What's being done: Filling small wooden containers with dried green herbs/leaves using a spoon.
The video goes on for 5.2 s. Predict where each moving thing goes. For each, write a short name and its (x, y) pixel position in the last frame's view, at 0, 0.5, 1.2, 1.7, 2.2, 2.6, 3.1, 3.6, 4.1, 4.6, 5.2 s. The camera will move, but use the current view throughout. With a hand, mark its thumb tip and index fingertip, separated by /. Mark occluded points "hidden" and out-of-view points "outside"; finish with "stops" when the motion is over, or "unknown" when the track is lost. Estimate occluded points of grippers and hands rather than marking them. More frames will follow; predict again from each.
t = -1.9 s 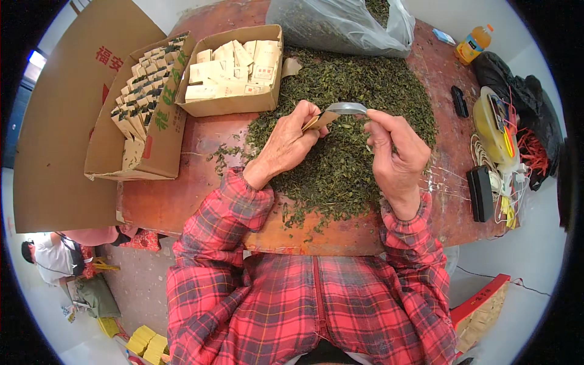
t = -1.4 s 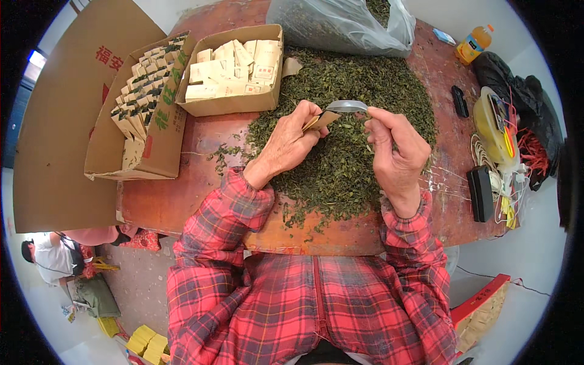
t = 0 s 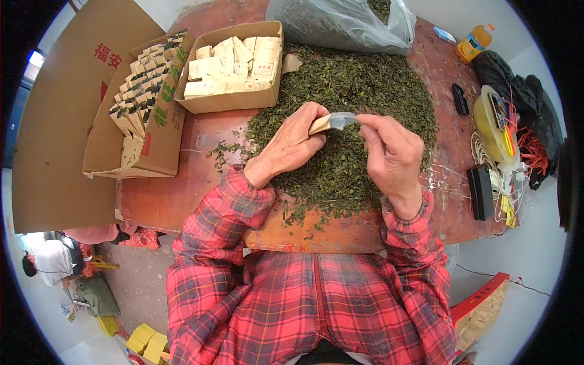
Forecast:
metal spoon: (346, 119) (344, 123) (328, 131) (320, 135) (321, 133) (326, 134) (327, 137) (323, 138) (330, 138) (333, 149) (332, 146)
kraft paper pouch: (318, 125) (320, 130) (316, 135) (311, 138) (307, 136) (308, 136) (312, 138) (307, 138) (309, 138) (313, 146) (312, 143)
left hand: (322, 137)/(325, 119) (333, 153)/(326, 117) (328, 154)/(322, 124) (327, 161)/(318, 125) (312, 159)/(310, 124) (314, 158)/(309, 124) (318, 155)/(319, 119) (326, 158)/(316, 136) (328, 161)/(316, 137) (330, 177)/(320, 142) (330, 167)/(319, 144)
right hand: (369, 124)/(361, 115) (362, 130)/(357, 122) (345, 141)/(340, 132) (345, 157)/(329, 137) (348, 152)/(330, 132) (354, 157)/(337, 138) (346, 160)/(335, 144) (349, 162)/(332, 143) (351, 159)/(342, 141) (353, 168)/(342, 156) (354, 165)/(342, 155)

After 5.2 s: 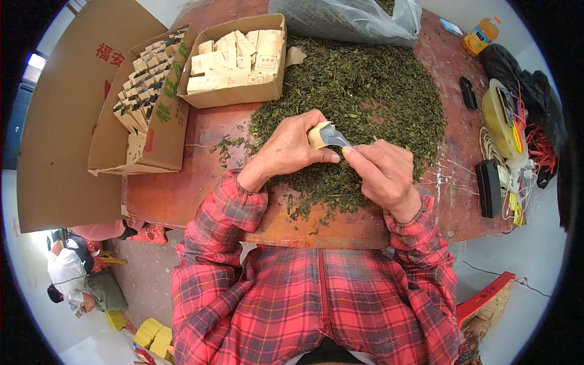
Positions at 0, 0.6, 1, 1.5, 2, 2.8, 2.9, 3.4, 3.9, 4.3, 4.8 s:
metal spoon: (337, 140) (344, 143) (344, 143) (343, 141) (344, 139) (394, 120) (398, 123) (374, 125) (377, 124) (383, 114) (382, 110)
kraft paper pouch: (318, 136) (318, 141) (321, 145) (319, 141) (322, 140) (324, 140) (324, 140) (330, 139) (329, 135) (332, 133) (334, 130)
left hand: (336, 161)/(325, 137) (337, 164)/(323, 134) (337, 172)/(324, 136) (337, 162)/(323, 129) (337, 156)/(326, 132) (335, 154)/(325, 132) (337, 153)/(325, 132) (343, 153)/(332, 131) (343, 152)/(332, 128) (346, 148)/(335, 125) (349, 145)/(337, 122)
right hand: (359, 159)/(347, 149) (363, 164)/(355, 152) (366, 162)/(355, 151) (365, 162)/(354, 149) (368, 160)/(355, 146) (413, 128)/(409, 117) (414, 123)/(411, 117) (380, 118)/(377, 122) (386, 118)/(380, 120) (396, 109)/(388, 112) (397, 103)/(391, 105)

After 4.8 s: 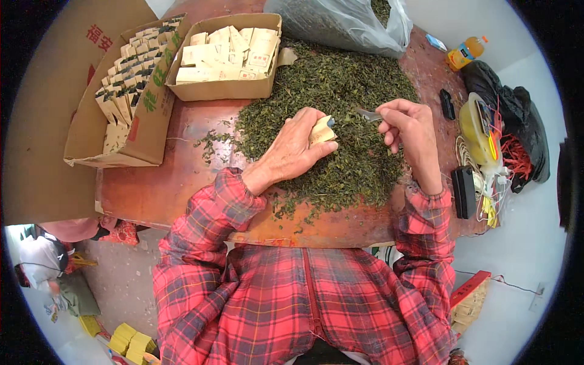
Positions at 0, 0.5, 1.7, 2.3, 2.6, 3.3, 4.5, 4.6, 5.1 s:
metal spoon: (369, 115) (362, 119) (364, 121) (356, 126) (351, 128) (336, 126) (355, 145) stops
right hand: (384, 109)/(377, 111) (376, 110)/(369, 115) (378, 114)/(372, 118) (367, 119)/(362, 123) (361, 123)/(358, 123) (351, 150)/(343, 131) (365, 141)/(360, 142) stops

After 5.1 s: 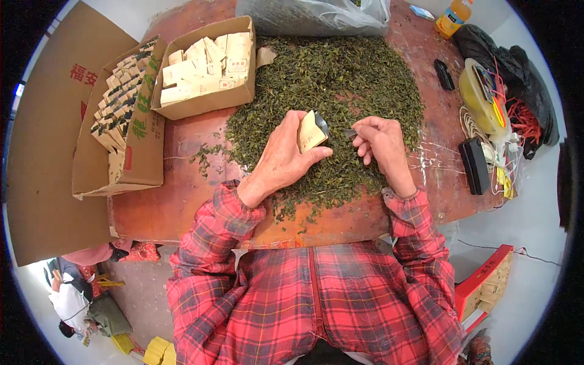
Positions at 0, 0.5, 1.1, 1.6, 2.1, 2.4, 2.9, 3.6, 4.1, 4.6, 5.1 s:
metal spoon: (351, 133) (355, 125) (366, 114) (358, 111) (345, 114) (322, 117) (316, 118) (316, 121) (317, 124) (331, 116) (358, 118)
right hand: (357, 125)/(352, 128) (363, 118)/(357, 120) (376, 105)/(368, 107) (368, 102)/(362, 105) (353, 108)/(347, 107) (338, 122)/(332, 118) (341, 139)/(323, 128) (334, 141)/(318, 132) (340, 137)/(328, 134) (360, 126)/(350, 125) (374, 109)/(375, 110)

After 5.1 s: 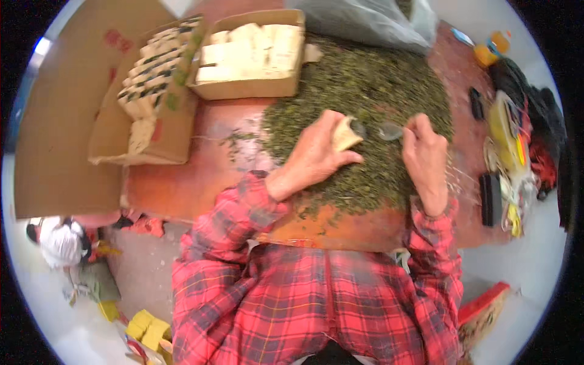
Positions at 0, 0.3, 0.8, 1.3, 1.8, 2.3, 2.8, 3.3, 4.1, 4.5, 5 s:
metal spoon: (393, 132) (381, 131) (380, 129) (387, 129) (395, 126) (394, 125) (383, 126) (364, 132) (357, 127) stops
right hand: (410, 126)/(411, 128) (393, 127)/(393, 130) (392, 125)/(390, 125) (398, 125)/(396, 127) (408, 122)/(406, 124) (408, 120)/(407, 123) (395, 124)/(397, 127) (378, 135)/(379, 134) (369, 140)/(369, 138) (367, 142)/(364, 138) (379, 142)/(370, 138)

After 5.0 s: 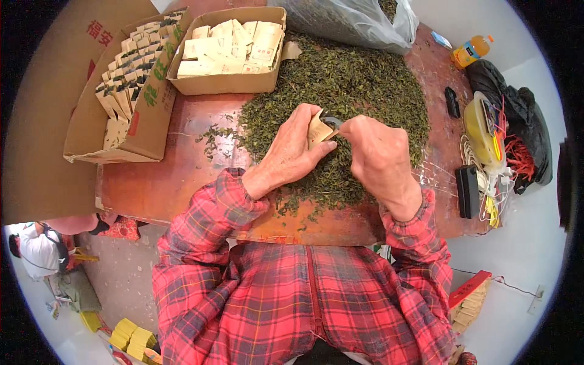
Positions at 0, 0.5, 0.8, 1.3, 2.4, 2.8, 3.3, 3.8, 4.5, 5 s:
metal spoon: (333, 122) (334, 118) (332, 113) (352, 112) (359, 120) (358, 121) (355, 122) stops
kraft paper pouch: (318, 130) (315, 130) (313, 127) (311, 123) (118, 106) (125, 105) (132, 107) stops
kraft paper pouch: (211, 68) (211, 68) (211, 68) (211, 68) (211, 68) (211, 68) (211, 68) (211, 68) (223, 68) (249, 71)
left hand: (332, 146)/(320, 117) (329, 142)/(318, 112) (328, 139)/(317, 112) (326, 139)/(314, 110) (128, 104)/(113, 93) (136, 107)/(121, 92) (136, 112)/(123, 96) (182, 77)/(179, 62) (219, 61)/(214, 56) (225, 58)/(221, 57)
right hand: (358, 137)/(350, 132) (356, 134)/(349, 131) (355, 129)/(346, 124) (377, 129)/(373, 127) (381, 125)/(381, 126) (380, 126)/(379, 126) (376, 127)/(376, 128) stops

